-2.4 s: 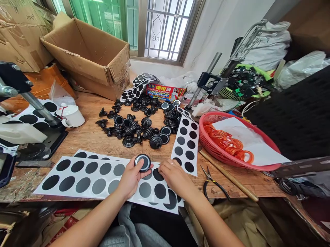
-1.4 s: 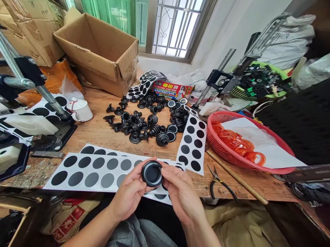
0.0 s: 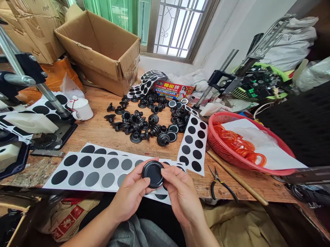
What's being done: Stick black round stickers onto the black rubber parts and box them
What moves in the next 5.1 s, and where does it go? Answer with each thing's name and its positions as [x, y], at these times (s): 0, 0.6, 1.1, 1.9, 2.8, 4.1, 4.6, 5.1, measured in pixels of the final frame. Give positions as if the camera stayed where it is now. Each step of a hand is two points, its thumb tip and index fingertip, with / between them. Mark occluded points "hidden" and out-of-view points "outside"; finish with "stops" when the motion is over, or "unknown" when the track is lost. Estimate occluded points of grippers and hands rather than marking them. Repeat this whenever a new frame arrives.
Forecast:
black round rubber part: [154, 174] [152, 175] [150, 173] [147, 173] [83, 134] [73, 131] stops
black round rubber part: hidden hidden hidden hidden [134, 136] [139, 158] [138, 157] [150, 170]
black round sticker: [154, 174] [152, 175] [151, 173] [149, 173] [86, 134] hidden hidden hidden
black round sticker: hidden hidden hidden hidden hidden [151, 167] [164, 167] [151, 171]
left hand: [151, 177]/[155, 160] [149, 173]/[155, 160] [150, 174]/[154, 161] [146, 171]/[152, 160] [86, 133]/[86, 125] [142, 155]/[141, 153] [141, 154]/[140, 152] [145, 180]/[148, 155]
right hand: [164, 169]/[164, 173] [162, 169]/[162, 174] [166, 167]/[159, 169] [155, 175]/[155, 164] [134, 137]/[137, 134] [158, 162]/[155, 162] [171, 163]/[167, 171] [159, 162]/[158, 165]

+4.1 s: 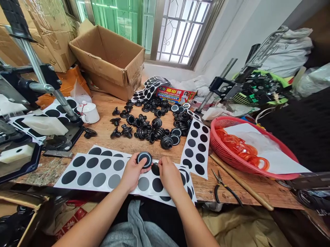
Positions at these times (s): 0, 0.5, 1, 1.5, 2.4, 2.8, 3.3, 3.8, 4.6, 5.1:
black round rubber part: [144, 160] [143, 159] [157, 170] [155, 171] [154, 171] [153, 171] [152, 172] [150, 171] [151, 178] [149, 176]
black round sticker: [156, 169] [169, 168] [158, 171] [155, 171] [154, 171] [153, 171] [152, 172] [150, 171] [151, 178] [149, 176]
left hand: [148, 157]/[146, 155] [146, 156]/[145, 154] [152, 180]/[154, 156] [150, 178]/[154, 157] [151, 174]/[154, 157] [150, 173]/[153, 158] [150, 173]/[153, 158] [148, 172]/[152, 158] [148, 171]/[153, 161] [139, 169]/[149, 161]
right hand: [162, 164]/[159, 164] [175, 165]/[172, 172] [165, 163]/[164, 165] [163, 163]/[161, 165] [162, 162]/[161, 164] [161, 162]/[160, 165] [161, 164]/[159, 166] [163, 176]/[165, 159] [153, 165]/[158, 172] [143, 181]/[150, 169]

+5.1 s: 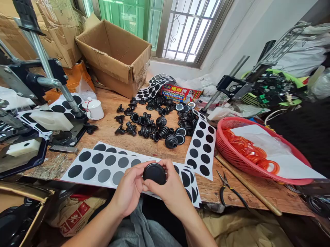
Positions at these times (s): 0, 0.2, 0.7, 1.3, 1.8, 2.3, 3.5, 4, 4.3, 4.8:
black round rubber part: [154, 175] [151, 171] [95, 137] [91, 136] stops
black round rubber part: hidden hidden hidden hidden [174, 142] [173, 142] [154, 172] [143, 161] [137, 164] [143, 162]
black round rubber part: hidden hidden hidden hidden [173, 143] [174, 144] [160, 172] [170, 154] [168, 151] [168, 151]
white sheet of black round stickers: [121, 171] [121, 171] [128, 170] [153, 151] [207, 147] stops
black round sticker: [154, 175] [151, 171] [95, 137] [91, 136] stops
left hand: [145, 168]/[155, 160] [141, 163]/[151, 157] [98, 136]/[96, 129] [92, 139]/[86, 128] [131, 159]/[132, 149] [154, 177]/[158, 167] [154, 174]/[156, 160] [139, 160]/[142, 157] [140, 162]/[142, 158] [146, 166]/[146, 154]
right hand: [148, 180]/[156, 168] [153, 185]/[157, 165] [165, 172]/[166, 159] [189, 159]/[190, 160] [220, 161]/[218, 154] [172, 145]/[174, 139] [151, 182]/[153, 157] [165, 155]/[163, 147] [168, 151]/[169, 144] [162, 162]/[159, 162]

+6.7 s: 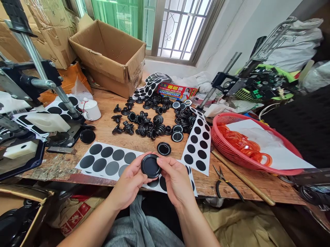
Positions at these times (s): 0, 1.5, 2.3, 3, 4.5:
black round rubber part: [151, 165] [148, 165] [121, 152] hidden [96, 132]
black round rubber part: [164, 148] [164, 148] [164, 148] [163, 148] [157, 163]
black round sticker: [151, 165] [148, 165] [121, 152] hidden hidden
left hand: [150, 174]/[152, 152] [147, 166]/[151, 153] [119, 156]/[127, 142] [113, 133]/[113, 123] [160, 162]/[159, 155]
right hand: [159, 158]/[158, 159] [156, 167]/[156, 157] [139, 166]/[146, 153] [166, 148]/[167, 145] [171, 177]/[168, 179]

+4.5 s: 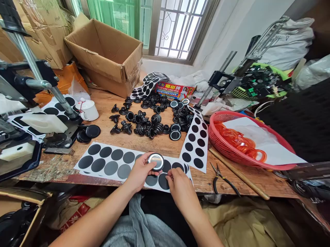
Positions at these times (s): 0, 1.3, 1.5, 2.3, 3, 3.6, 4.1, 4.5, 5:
black round rubber part: [155, 162] [154, 159] [154, 159] [154, 160] [161, 169] [159, 172] stops
black round sticker: [164, 181] [166, 181] [163, 181] [165, 179] [162, 169] [159, 172] stops
left hand: [158, 160]/[157, 154] [156, 159]/[155, 154] [156, 159]/[155, 154] [156, 159]/[155, 154] [157, 173]/[159, 156] stops
right hand: [170, 175]/[166, 176] [171, 172]/[169, 173] [166, 174]/[163, 173] [172, 188]/[170, 188] [173, 164]/[173, 169] [166, 165]/[166, 169] stops

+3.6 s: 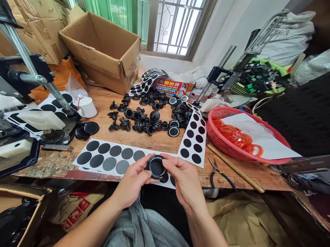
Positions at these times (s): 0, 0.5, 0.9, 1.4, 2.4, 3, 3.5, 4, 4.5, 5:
black round rubber part: [157, 167] [156, 167] [156, 167] [156, 167] [155, 167] [154, 169] [153, 170] [152, 169] [151, 169] [149, 172]
black round sticker: [157, 167] [157, 167] [157, 168] [156, 167] [155, 168] [154, 169] [153, 170] [152, 170] [151, 170] [149, 172]
left hand: [154, 170]/[157, 154] [154, 168]/[157, 153] [153, 167]/[157, 154] [154, 169]/[157, 155] [153, 166]/[157, 154] [152, 161]/[156, 156] [152, 162]/[155, 157] [151, 160]/[154, 156] [151, 160]/[154, 156] [150, 162]/[152, 160]
right hand: [164, 160]/[164, 164] [163, 160]/[164, 164] [163, 160]/[164, 164] [164, 160]/[165, 163] [162, 159]/[163, 163] [159, 160]/[160, 164] [157, 161]/[159, 165] [158, 160]/[158, 166] [157, 160]/[159, 167] [152, 161]/[164, 170]

